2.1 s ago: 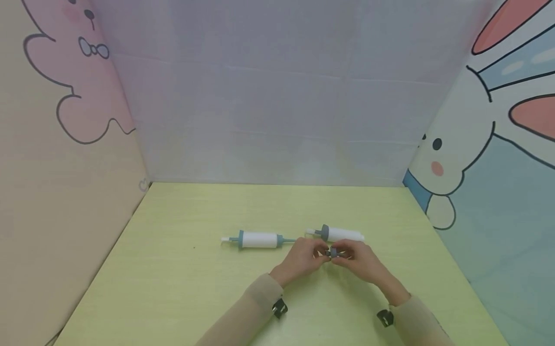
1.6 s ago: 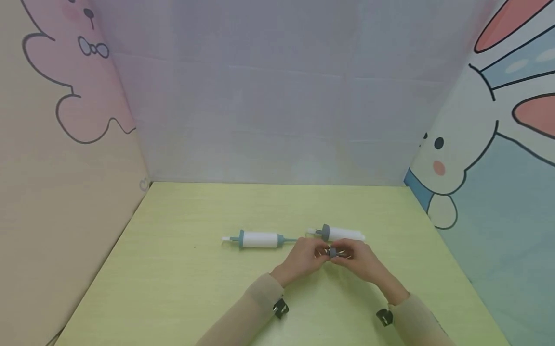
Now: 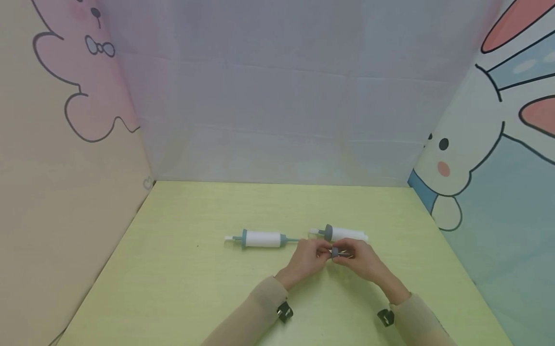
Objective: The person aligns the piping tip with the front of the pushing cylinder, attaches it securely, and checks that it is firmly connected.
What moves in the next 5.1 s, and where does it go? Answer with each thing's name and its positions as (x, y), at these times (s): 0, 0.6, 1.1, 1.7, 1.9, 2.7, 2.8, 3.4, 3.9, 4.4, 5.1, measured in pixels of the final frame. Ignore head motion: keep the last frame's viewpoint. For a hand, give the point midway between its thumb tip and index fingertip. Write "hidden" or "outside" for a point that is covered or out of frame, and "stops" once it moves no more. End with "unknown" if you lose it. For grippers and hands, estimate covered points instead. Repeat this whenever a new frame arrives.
white piping cylinder with gray collar: (343, 235) (343, 235) (343, 235) (343, 235) (343, 235) (343, 236) (343, 237) (346, 232) (333, 226) (313, 230) (294, 244)
piping tip with gray coupler: (337, 253) (337, 253) (339, 254) (344, 255) (346, 257) (350, 259) (350, 260) (350, 260) (349, 254) (348, 253) (339, 250)
right hand: (331, 253) (330, 253) (331, 255) (338, 257) (340, 258) (343, 261) (344, 261) (343, 261) (343, 256) (342, 254) (332, 251)

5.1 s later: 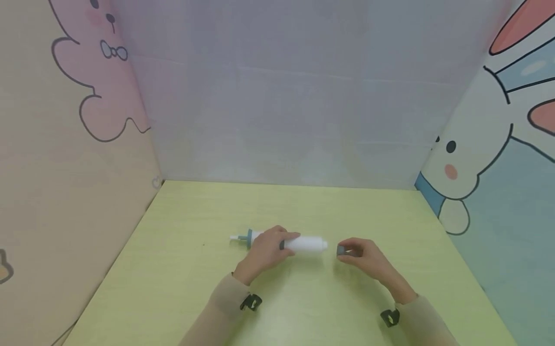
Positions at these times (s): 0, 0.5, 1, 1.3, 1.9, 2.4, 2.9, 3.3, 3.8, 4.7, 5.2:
piping tip with gray coupler: (343, 251) (336, 250) (334, 248) stops
right hand: (337, 253) (331, 251) (327, 249) (325, 250) (325, 248) stops

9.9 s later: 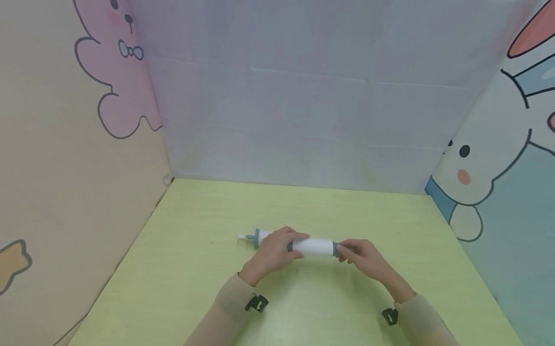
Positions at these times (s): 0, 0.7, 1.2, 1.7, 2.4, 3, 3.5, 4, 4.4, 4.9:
white piping cylinder with gray collar: (308, 247) (308, 247) (309, 247) (311, 248) (331, 245) (347, 245) (349, 246) stops
piping tip with gray coupler: (339, 249) (340, 249) (340, 249) (342, 250) (361, 246) (375, 247) stops
left hand: (305, 247) (306, 247) (306, 247) (308, 248) (327, 244) (341, 244) (344, 245) stops
right hand: (335, 248) (334, 250) (333, 251) (335, 252) (353, 248) (368, 248) stops

